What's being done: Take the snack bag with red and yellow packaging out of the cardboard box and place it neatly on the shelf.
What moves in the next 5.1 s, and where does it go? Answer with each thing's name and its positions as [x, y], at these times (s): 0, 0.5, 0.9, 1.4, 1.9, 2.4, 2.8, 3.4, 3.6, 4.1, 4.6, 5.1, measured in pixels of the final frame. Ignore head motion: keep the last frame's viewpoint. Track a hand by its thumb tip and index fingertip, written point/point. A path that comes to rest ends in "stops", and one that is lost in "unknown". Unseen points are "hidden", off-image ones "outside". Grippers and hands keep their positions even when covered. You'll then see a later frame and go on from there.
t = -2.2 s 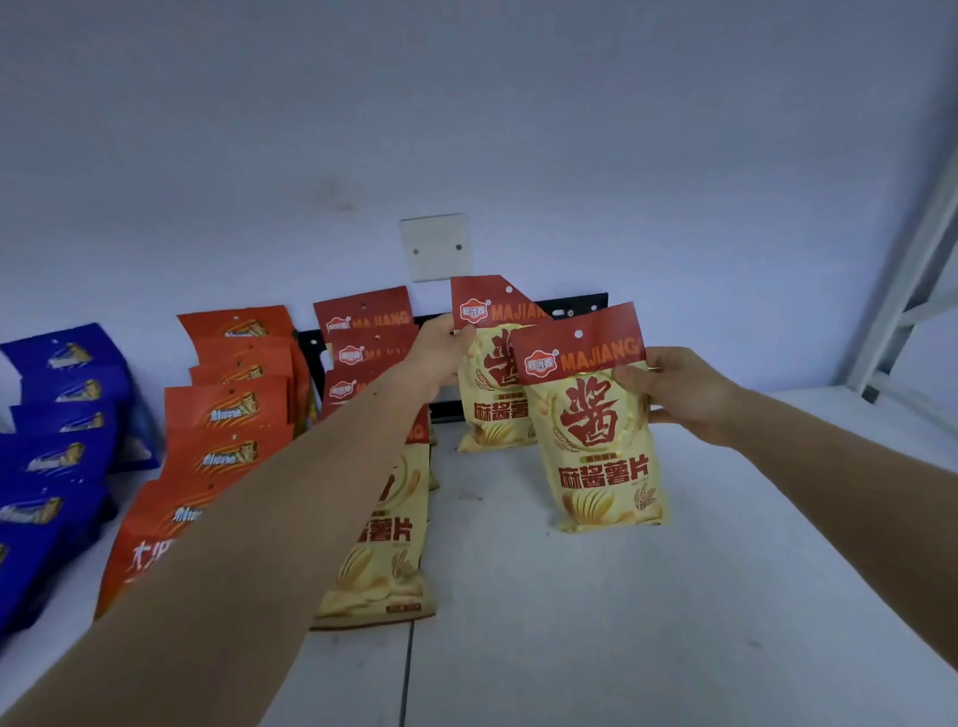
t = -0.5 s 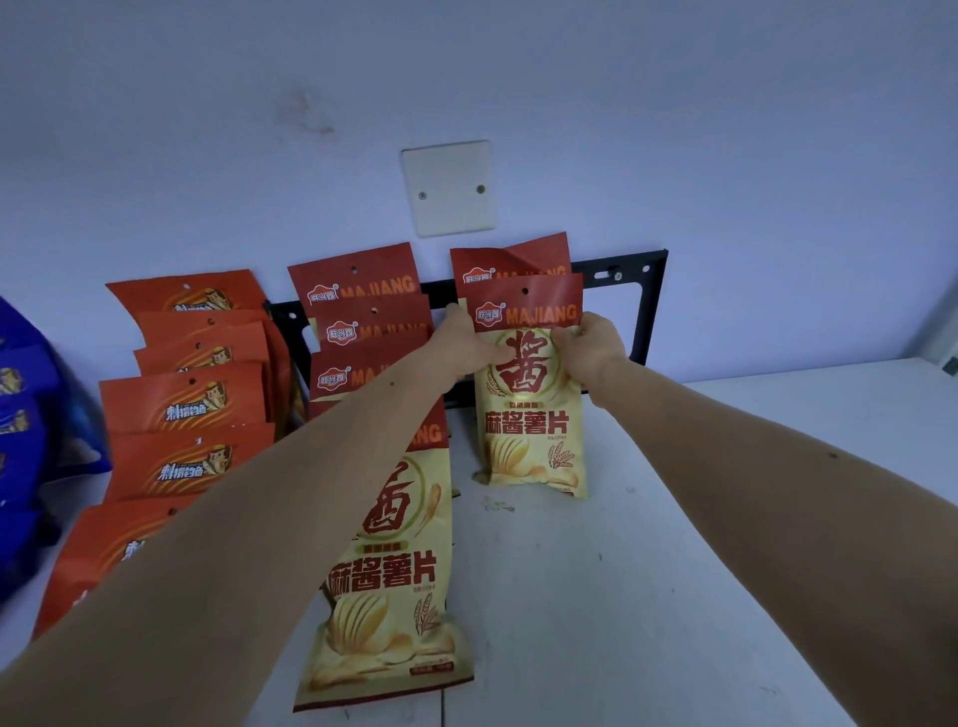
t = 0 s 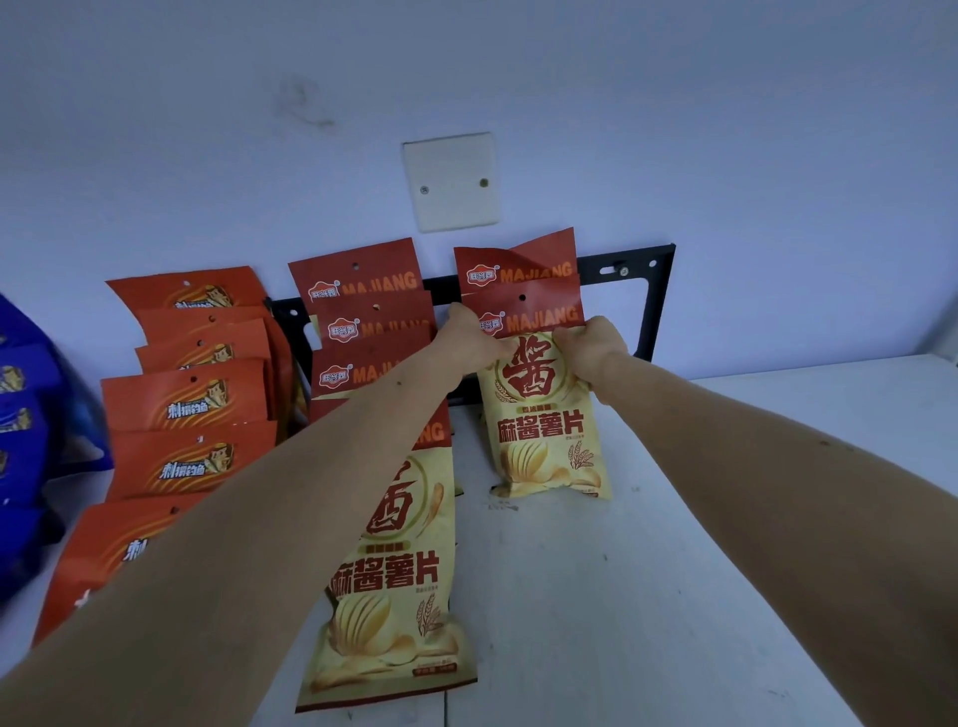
left hand: [520, 350]/[480, 323] [540, 355]/[476, 318] [569, 416]/[498, 352] [658, 575]/[594, 461] outside unknown
right hand: [562, 328]/[563, 343] [612, 346]/[622, 354] [698, 422]/[688, 398] [857, 575]/[834, 529] outside unknown

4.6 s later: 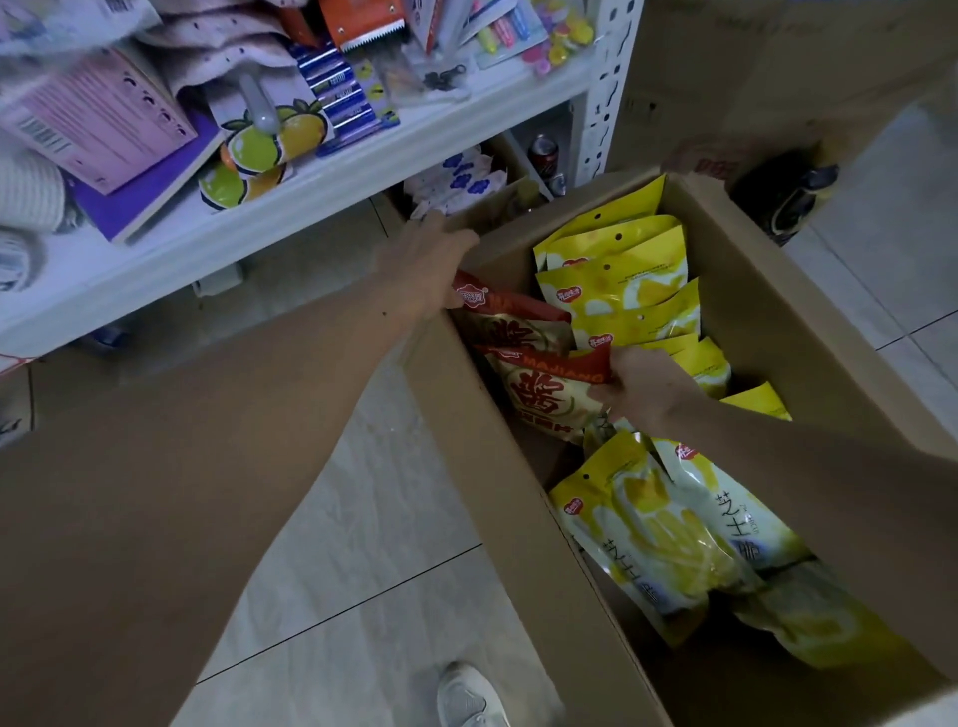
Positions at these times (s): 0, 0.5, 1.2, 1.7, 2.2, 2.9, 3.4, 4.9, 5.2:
red and yellow snack bag: [512, 321] [513, 300] hidden hidden hidden hidden hidden hidden hidden
red and yellow snack bag: [546, 391] [563, 394] [522, 33] hidden hidden hidden hidden hidden hidden
left hand: [462, 299]/[476, 234] [478, 242]/[471, 236] unknown
right hand: [588, 388]/[595, 375] [607, 392]/[618, 386] outside unknown

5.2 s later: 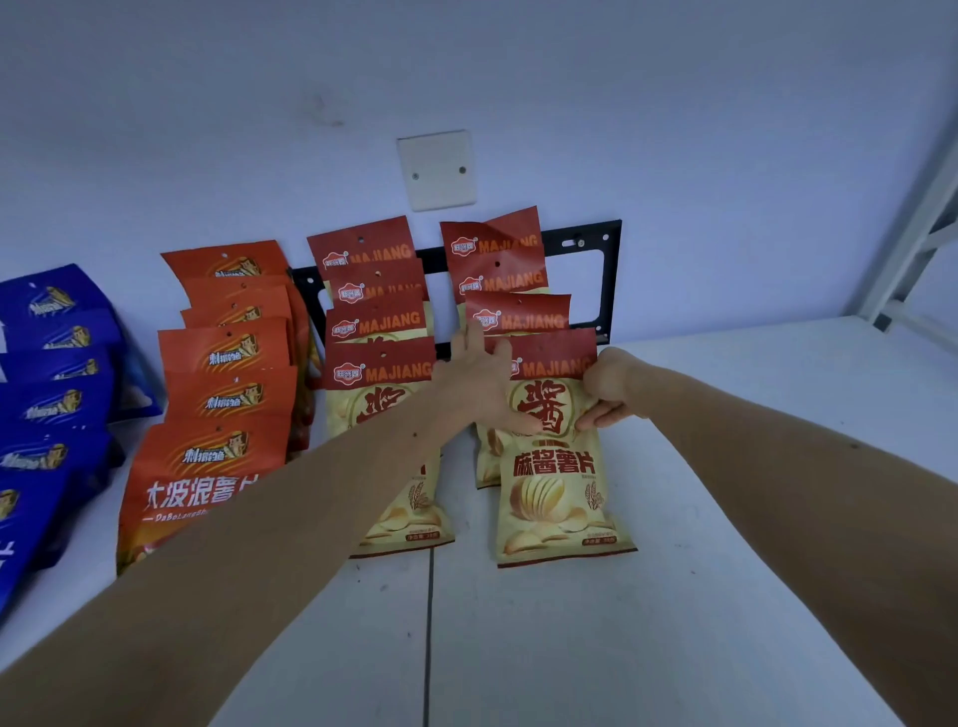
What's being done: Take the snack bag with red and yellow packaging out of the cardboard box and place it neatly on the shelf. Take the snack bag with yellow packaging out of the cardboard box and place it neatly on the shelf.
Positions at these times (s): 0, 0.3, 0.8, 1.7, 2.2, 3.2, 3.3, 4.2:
red and yellow snack bag: [552, 442] [551, 441] [545, 438] [528, 423] [531, 421] [522, 411] stops
left hand: [539, 429]/[502, 343] [542, 494]/[524, 376] [536, 495]/[515, 376] [517, 475]/[497, 363] [547, 452]/[531, 342] outside/[759, 633] outside/[827, 702] outside
right hand: [586, 384]/[579, 396] [583, 384]/[577, 397] [543, 393]/[550, 396] [520, 420]/[544, 411] [598, 390]/[619, 411] [930, 699]/[908, 645] outside outside

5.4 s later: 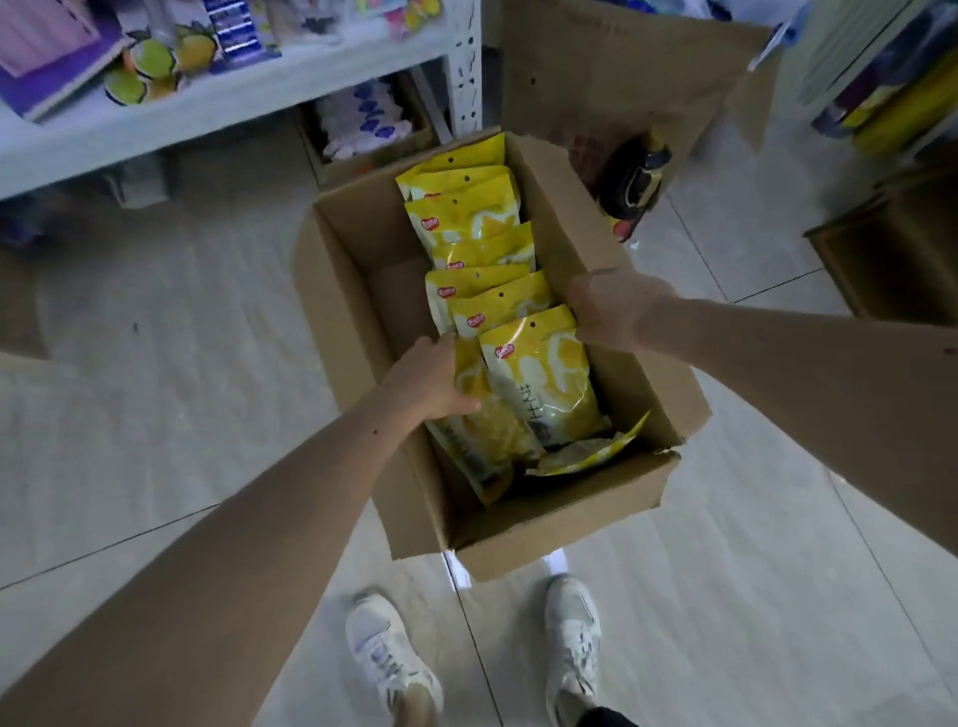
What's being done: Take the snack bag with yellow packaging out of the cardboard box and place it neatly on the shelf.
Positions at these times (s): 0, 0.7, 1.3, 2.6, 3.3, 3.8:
yellow snack bag: [482, 427] [481, 420] [471, 385] hidden hidden hidden
yellow snack bag: [545, 375] [544, 381] [550, 351] hidden hidden hidden
left hand: [484, 402]/[454, 344] [471, 409]/[440, 358] [457, 343]/[443, 349] unknown
right hand: [573, 328]/[577, 310] [552, 358]/[539, 306] [565, 321]/[556, 291] unknown

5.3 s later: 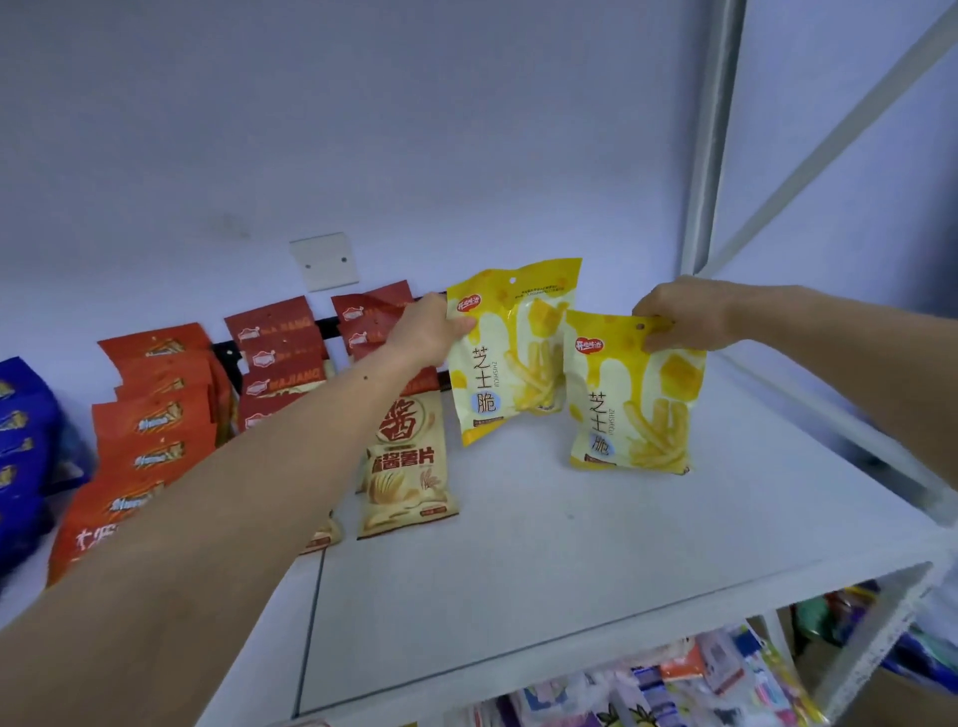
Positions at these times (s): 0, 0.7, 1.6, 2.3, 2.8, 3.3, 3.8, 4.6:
yellow snack bag: [509, 349] [492, 353] [468, 343] [461, 342] stops
yellow snack bag: [633, 393] [599, 337] [578, 323] [558, 316] stops
left hand: [471, 319]/[465, 334] [465, 317]/[466, 320] [454, 317]/[420, 277] [480, 327]/[483, 271] [514, 340]/[509, 285] [514, 340]/[510, 296] [518, 392]/[519, 344] [630, 542]/[637, 500]
right hand: [643, 343]/[657, 338] [607, 294]/[611, 290] [590, 276]/[585, 271] [578, 285]/[572, 257] [576, 278]/[570, 252] [605, 300]/[595, 271] [651, 363]/[634, 335] [862, 565]/[831, 533]

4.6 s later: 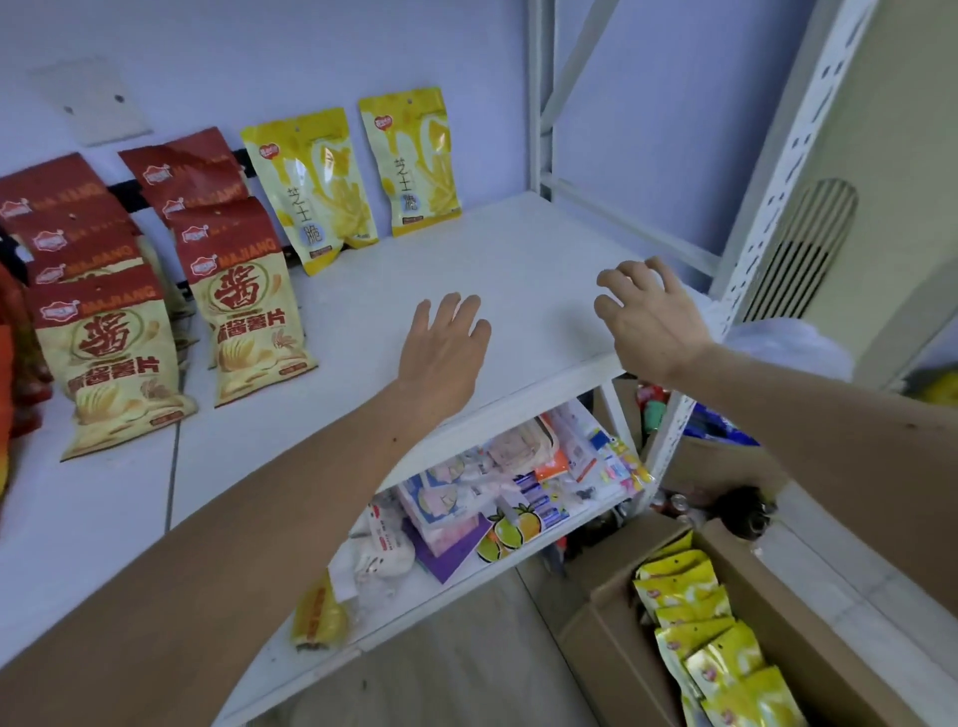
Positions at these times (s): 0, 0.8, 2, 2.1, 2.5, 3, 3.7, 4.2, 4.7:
yellow snack bag: [751, 703] [751, 703] [751, 703] [751, 703] [753, 716] [759, 717] [737, 655] [764, 600] [711, 500]
yellow snack bag: hidden outside outside outside outside outside [859, 717] outside outside
left hand: [471, 352]/[477, 316] [703, 533]/[701, 497] outside outside outside/[709, 725] outside [739, 680]/[723, 666] [771, 656]/[745, 628] [692, 596]/[663, 552]
right hand: [647, 332]/[627, 312] [853, 499]/[828, 476] outside/[836, 724] outside outside/[847, 722] outside/[849, 726] [880, 704]/[850, 676] [957, 662]/[949, 661] outside/[948, 572]

